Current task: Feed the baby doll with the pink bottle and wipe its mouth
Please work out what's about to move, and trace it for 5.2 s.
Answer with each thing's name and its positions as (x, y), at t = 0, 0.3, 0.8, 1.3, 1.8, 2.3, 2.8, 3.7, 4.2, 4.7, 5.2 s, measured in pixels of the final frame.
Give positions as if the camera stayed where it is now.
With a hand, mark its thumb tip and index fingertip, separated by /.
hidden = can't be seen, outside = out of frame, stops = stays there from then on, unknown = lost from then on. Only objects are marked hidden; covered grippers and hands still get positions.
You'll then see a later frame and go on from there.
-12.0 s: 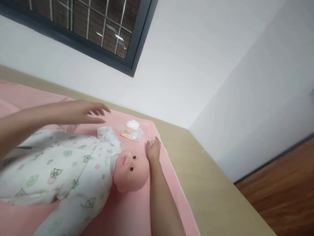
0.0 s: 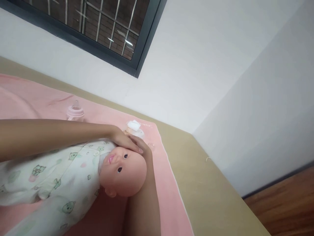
white folded tissue: (134, 125) (134, 125) (134, 125) (137, 125) (121, 134) hidden hidden hidden hidden hidden hidden
left hand: (142, 152)/(140, 153) (143, 156)/(142, 161) (131, 134)/(132, 137) (126, 132)/(134, 131) (127, 134)/(119, 129) (111, 152)/(112, 148) (112, 160)/(116, 163) (111, 153)/(115, 160) (113, 153)/(119, 159) (110, 156)/(118, 161) (107, 159)/(117, 168)

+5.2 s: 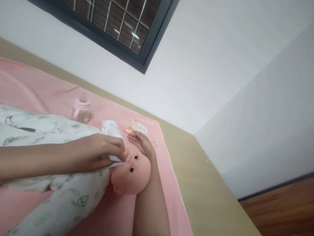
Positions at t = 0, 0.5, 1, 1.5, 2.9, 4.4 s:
white folded tissue: (116, 161) (117, 159) (118, 155) (113, 156) (117, 154) (77, 119)
left hand: (115, 156)/(123, 165) (115, 153)/(125, 162) (113, 148)/(127, 157) (113, 154)/(122, 161) (118, 153)/(127, 162) (103, 118)/(102, 123)
right hand: (137, 133)/(133, 132) (137, 133)/(133, 132) (137, 134)/(133, 132) (136, 133)/(133, 132) (136, 133)/(134, 132) (107, 124)/(101, 124)

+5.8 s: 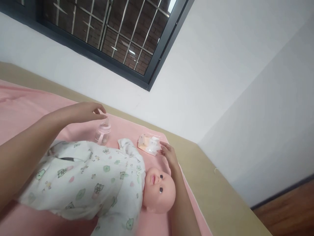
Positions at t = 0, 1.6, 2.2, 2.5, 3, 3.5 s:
pink baby bottle: (103, 132) (103, 132) (104, 132) (104, 132) (114, 126) (128, 133)
clear bottle cap: hidden hidden hidden (169, 161) (167, 159) (164, 127)
white folded tissue: (155, 144) (155, 131) (147, 138) stops
left hand: (109, 117)/(104, 115) (101, 135)/(106, 126) (98, 135)/(109, 130) (101, 136)/(106, 132) (113, 130)/(121, 118) (123, 137)/(136, 122)
right hand: (162, 146)/(160, 142) (161, 142)/(155, 134) (168, 155)/(163, 148) (169, 163)/(172, 154) (167, 162)/(168, 154) (161, 134)/(169, 122)

